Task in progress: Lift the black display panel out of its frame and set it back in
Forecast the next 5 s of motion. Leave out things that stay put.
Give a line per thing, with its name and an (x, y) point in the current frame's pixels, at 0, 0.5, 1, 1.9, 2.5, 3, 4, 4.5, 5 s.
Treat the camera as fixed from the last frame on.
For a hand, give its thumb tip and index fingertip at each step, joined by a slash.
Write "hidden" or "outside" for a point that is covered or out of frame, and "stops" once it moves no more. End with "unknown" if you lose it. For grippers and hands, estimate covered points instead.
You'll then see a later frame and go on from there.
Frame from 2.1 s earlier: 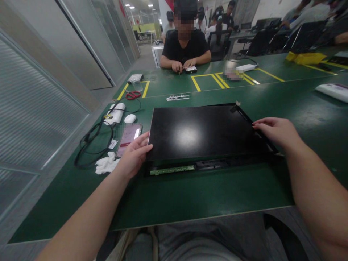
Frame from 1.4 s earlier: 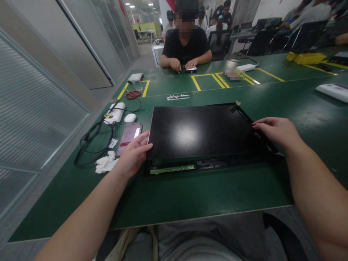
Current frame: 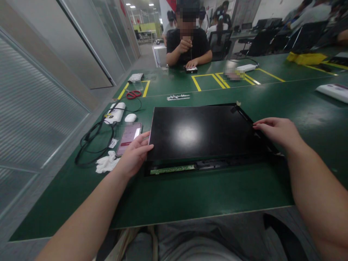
left hand: (156, 146)/(155, 133) (156, 146)/(155, 134) (156, 146)/(154, 134) (157, 147)/(154, 134) (156, 150)/(155, 137) (155, 152)/(158, 141) (156, 152)/(158, 141) (155, 151)/(156, 137) (160, 166)/(163, 154)

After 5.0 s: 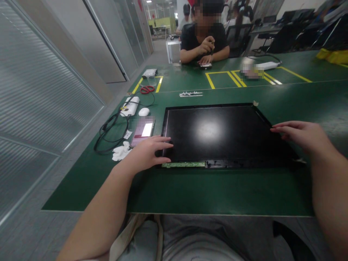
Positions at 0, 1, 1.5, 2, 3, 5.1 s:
left hand: (171, 160)/(174, 149) (169, 158)/(173, 133) (169, 158)/(173, 132) (169, 158)/(173, 137) (177, 175)/(179, 141) (177, 174)/(180, 146)
right hand: (274, 129)/(274, 130) (274, 129)/(274, 130) (273, 129)/(274, 130) (274, 129)/(274, 130) (271, 133)/(263, 127) (279, 137)/(263, 130)

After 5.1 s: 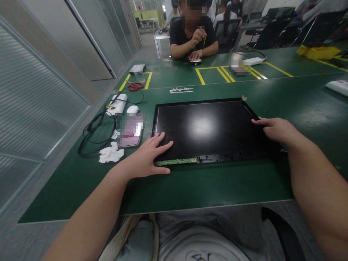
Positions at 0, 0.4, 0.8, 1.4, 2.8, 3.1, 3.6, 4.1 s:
left hand: (169, 171)/(172, 144) (169, 161)/(167, 137) (157, 145)/(158, 133) (152, 145)/(158, 134) (155, 134)/(149, 127) (157, 132)/(148, 126) (156, 129)/(157, 127) (164, 140)/(160, 129)
right hand: (265, 130)/(251, 123) (263, 127)/(256, 117) (265, 125)/(261, 124) stops

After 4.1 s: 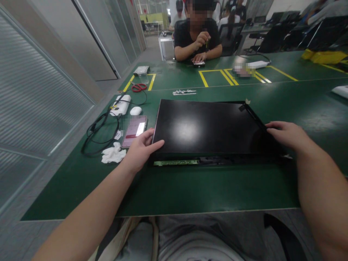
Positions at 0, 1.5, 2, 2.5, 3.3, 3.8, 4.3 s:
black display panel: (208, 127) (223, 106) (230, 111) (276, 92) (302, 103) (302, 107) (293, 108)
left hand: (167, 142)/(163, 131) (159, 136)/(155, 118) (156, 132)/(166, 123) (150, 129)/(167, 131) (161, 134)/(171, 149) (177, 167)/(187, 158) (179, 172)/(187, 168)
right hand: (268, 130)/(263, 130) (297, 107)/(279, 102) (316, 107)/(286, 98) outside/(328, 86) (339, 110)/(329, 104) (319, 119)/(327, 119) (300, 126)/(311, 122)

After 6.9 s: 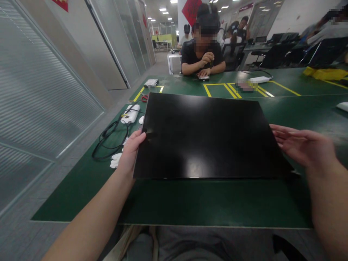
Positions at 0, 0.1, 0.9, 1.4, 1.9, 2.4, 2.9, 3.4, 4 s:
black display panel: (206, 135) (205, 135) (207, 143) (206, 140) (206, 138) (210, 139) stops
left hand: (147, 133)/(148, 130) (147, 133)/(147, 131) (150, 134)/(150, 136) (154, 132)/(153, 133) (155, 135)/(157, 129) (158, 138)/(160, 132) (163, 140)/(165, 132) (165, 142)/(166, 135) (166, 144)/(166, 134)
right hand: (289, 134)/(274, 124) (287, 134)/(273, 124) (278, 135)/(274, 126) (278, 131)/(272, 128) (280, 130)/(271, 128) (280, 130)/(273, 128) (280, 131)/(272, 129) (280, 130)/(272, 129) (272, 130)/(267, 130)

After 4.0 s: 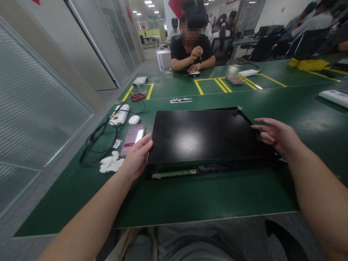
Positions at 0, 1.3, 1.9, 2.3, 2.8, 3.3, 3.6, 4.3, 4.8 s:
left hand: (157, 143)/(157, 133) (157, 146)/(157, 135) (156, 145)/(157, 134) (156, 145)/(156, 135) (163, 149)/(161, 135) stops
right hand: (261, 121)/(256, 122) (258, 132)/(252, 131) (258, 134)/(252, 131) (257, 134)/(252, 132) (261, 135)/(253, 132) stops

